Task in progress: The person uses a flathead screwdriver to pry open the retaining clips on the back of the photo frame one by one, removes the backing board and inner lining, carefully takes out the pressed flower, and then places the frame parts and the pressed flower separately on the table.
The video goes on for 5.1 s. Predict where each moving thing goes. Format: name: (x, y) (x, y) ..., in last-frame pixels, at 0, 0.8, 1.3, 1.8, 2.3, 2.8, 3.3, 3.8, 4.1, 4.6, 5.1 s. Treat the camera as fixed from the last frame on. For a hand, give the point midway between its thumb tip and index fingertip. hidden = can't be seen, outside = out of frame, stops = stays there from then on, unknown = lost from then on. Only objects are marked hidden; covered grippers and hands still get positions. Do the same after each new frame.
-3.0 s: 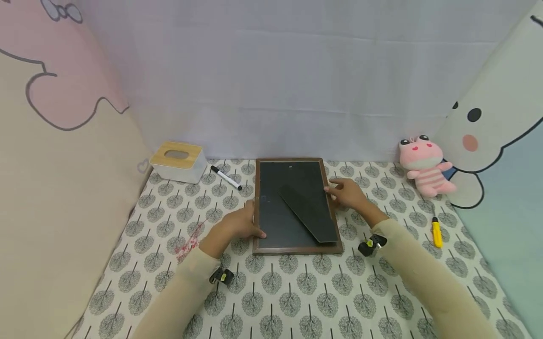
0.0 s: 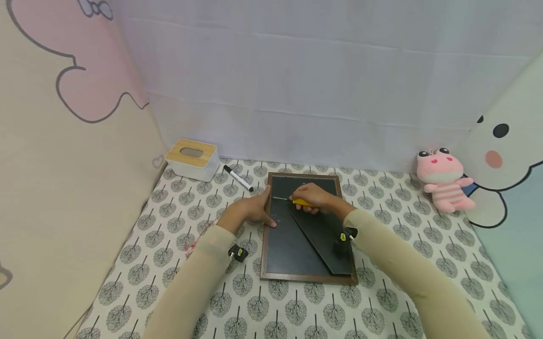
yellow-handled screwdriver: (295, 201) (295, 200) (294, 199) (291, 197) (286, 193) (281, 191) (283, 189) (285, 188) (295, 181) (301, 188) (304, 187)
right hand: (289, 198) (291, 200) (289, 198) (288, 195) (285, 192) (277, 188) (272, 187) (285, 187) (295, 184) (297, 186) (299, 188)

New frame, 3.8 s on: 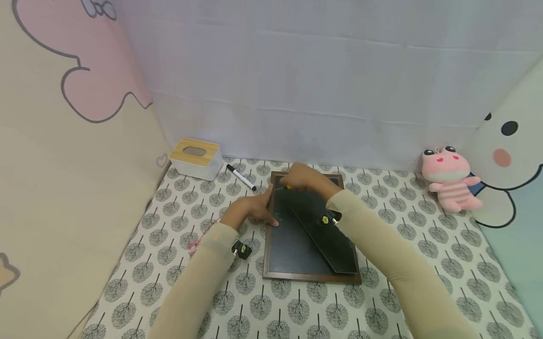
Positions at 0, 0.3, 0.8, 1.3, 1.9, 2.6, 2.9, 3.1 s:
yellow-handled screwdriver: (288, 186) (298, 180) (304, 187) (307, 186) (306, 184) (308, 175) (308, 173) hidden
right hand: (287, 186) (298, 183) (300, 185) (302, 187) (302, 182) (304, 173) (305, 172) unknown

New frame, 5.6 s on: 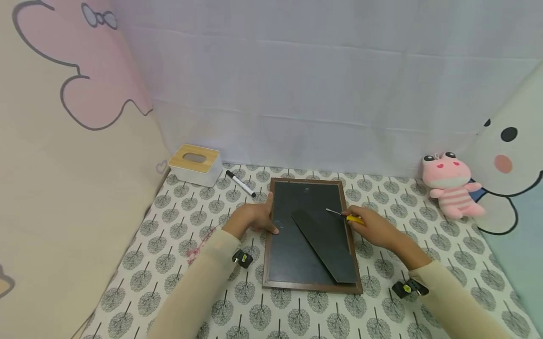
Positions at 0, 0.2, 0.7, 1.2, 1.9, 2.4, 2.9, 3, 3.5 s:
yellow-handled screwdriver: (350, 218) (363, 226) (385, 235) (393, 240) (390, 246) stops
right hand: (344, 219) (356, 228) (378, 234) (388, 239) (370, 239) (320, 249) stops

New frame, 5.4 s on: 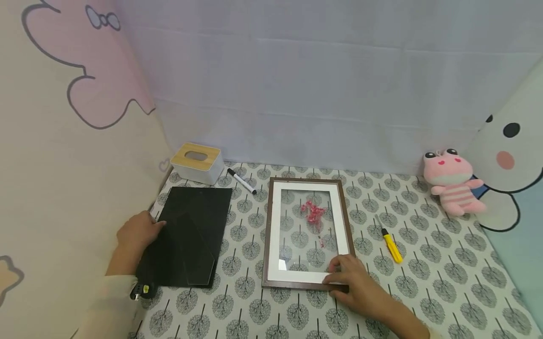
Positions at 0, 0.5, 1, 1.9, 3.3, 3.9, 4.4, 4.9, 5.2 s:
brown wooden photo frame: (308, 232) (302, 241) (296, 242) stops
pink pressed flower: (314, 216) (314, 216) (314, 216) (300, 226) (369, 216) (363, 217) stops
white rectangular mat liner: (308, 231) (302, 240) (296, 241) stops
left hand: (157, 226) (221, 227) (258, 205) (267, 214) (266, 212) (265, 213) (264, 213) (263, 210) (260, 205)
right hand: (324, 291) (317, 305) (307, 298) (311, 238) (373, 228) (364, 230) (334, 237) (328, 239) (328, 238)

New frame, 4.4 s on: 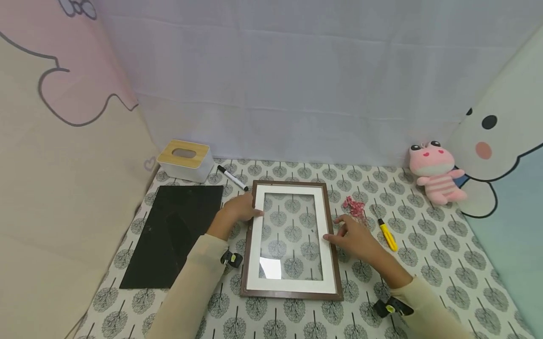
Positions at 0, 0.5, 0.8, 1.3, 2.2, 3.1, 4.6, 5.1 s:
white rectangular mat liner: (291, 237) (291, 237) (291, 236) (293, 235) (347, 231) (378, 235) stops
right hand: (327, 230) (321, 232) (321, 231) (321, 232) (376, 222) (411, 235) (346, 250) (329, 260)

